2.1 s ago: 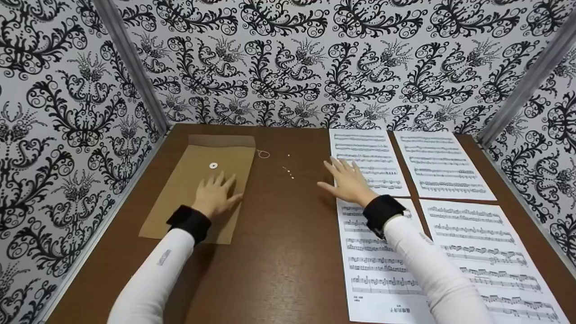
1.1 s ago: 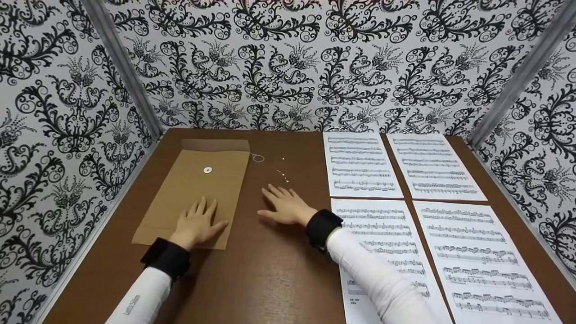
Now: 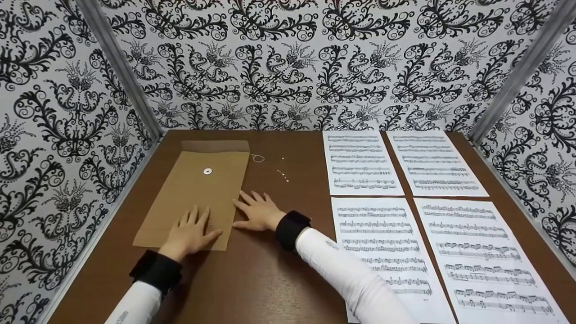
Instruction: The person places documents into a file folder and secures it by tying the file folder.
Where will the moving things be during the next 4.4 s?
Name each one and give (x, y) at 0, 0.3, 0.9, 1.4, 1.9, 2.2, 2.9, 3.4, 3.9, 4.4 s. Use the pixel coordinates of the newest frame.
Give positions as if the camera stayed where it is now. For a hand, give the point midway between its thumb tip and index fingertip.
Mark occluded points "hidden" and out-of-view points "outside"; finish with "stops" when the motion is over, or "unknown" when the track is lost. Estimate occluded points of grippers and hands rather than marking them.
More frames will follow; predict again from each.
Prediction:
brown string-tie file folder: (197, 193) (198, 193) (202, 193) (208, 194) (217, 196) (221, 199) (232, 207) stops
left hand: (216, 222) (216, 222) (217, 223) (220, 222) (222, 220) (224, 219) stops

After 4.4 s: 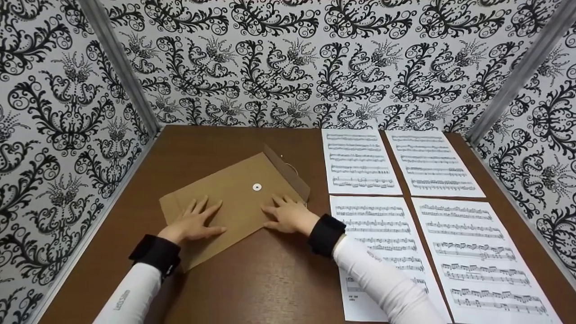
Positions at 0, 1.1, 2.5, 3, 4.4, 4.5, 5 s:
brown string-tie file folder: (232, 205) (241, 201) hidden (243, 205) stops
left hand: (225, 218) (236, 205) unknown
right hand: (263, 218) (258, 241) (277, 215) (303, 204) (306, 216) stops

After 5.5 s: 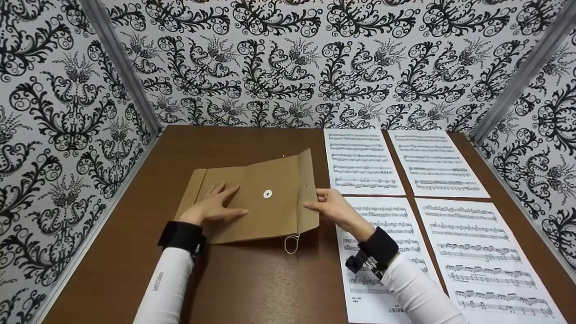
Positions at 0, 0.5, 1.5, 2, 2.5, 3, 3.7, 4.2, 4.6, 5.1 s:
right hand: (305, 202) (303, 199) (300, 199) (300, 197) (298, 198) (296, 199) (297, 201) (292, 201) stops

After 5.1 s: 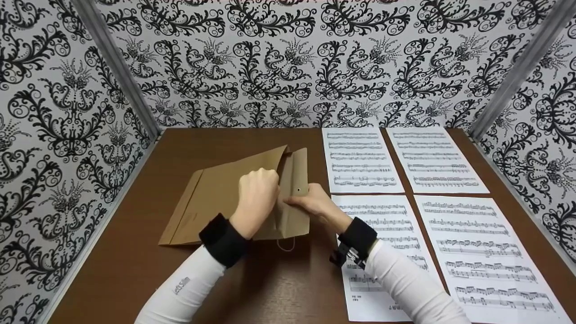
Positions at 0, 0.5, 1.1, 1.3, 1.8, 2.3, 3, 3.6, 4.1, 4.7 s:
brown string-tie file folder: (239, 198) (237, 198) (227, 201) (224, 203) (218, 203) stops
left hand: (271, 186) (272, 189) (268, 197) (266, 198) (262, 200) (263, 202) (268, 202) (271, 207) (287, 216) (323, 244)
right hand: (288, 201) (285, 203) (278, 205) (276, 206) (279, 210) (282, 209) (285, 208) (291, 209) (307, 215) (343, 224)

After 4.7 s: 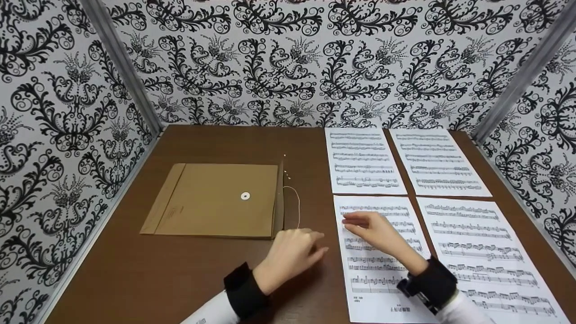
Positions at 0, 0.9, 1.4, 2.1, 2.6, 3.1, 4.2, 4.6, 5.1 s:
left hand: (326, 244) (346, 278) (346, 278) (345, 277) (340, 277) stops
right hand: (346, 224) (393, 239) (395, 245) (393, 248) (397, 239) (405, 233) (409, 227) (414, 226) (415, 219)

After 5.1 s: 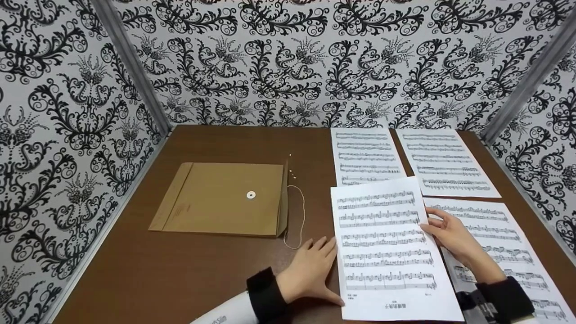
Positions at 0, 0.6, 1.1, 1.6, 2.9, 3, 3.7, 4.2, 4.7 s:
sheet music page with title: (386, 246) (382, 238) (378, 232) (369, 225) (344, 216) (342, 216) (333, 227) (334, 224) (339, 211)
left hand: (342, 277) (341, 265) (336, 246) (323, 227) (291, 210) (290, 209) (283, 211) (283, 208) (283, 197)
right hand: (420, 220) (422, 214) (419, 212) (415, 212) (402, 202) (401, 202) (384, 212) (386, 210) (393, 205)

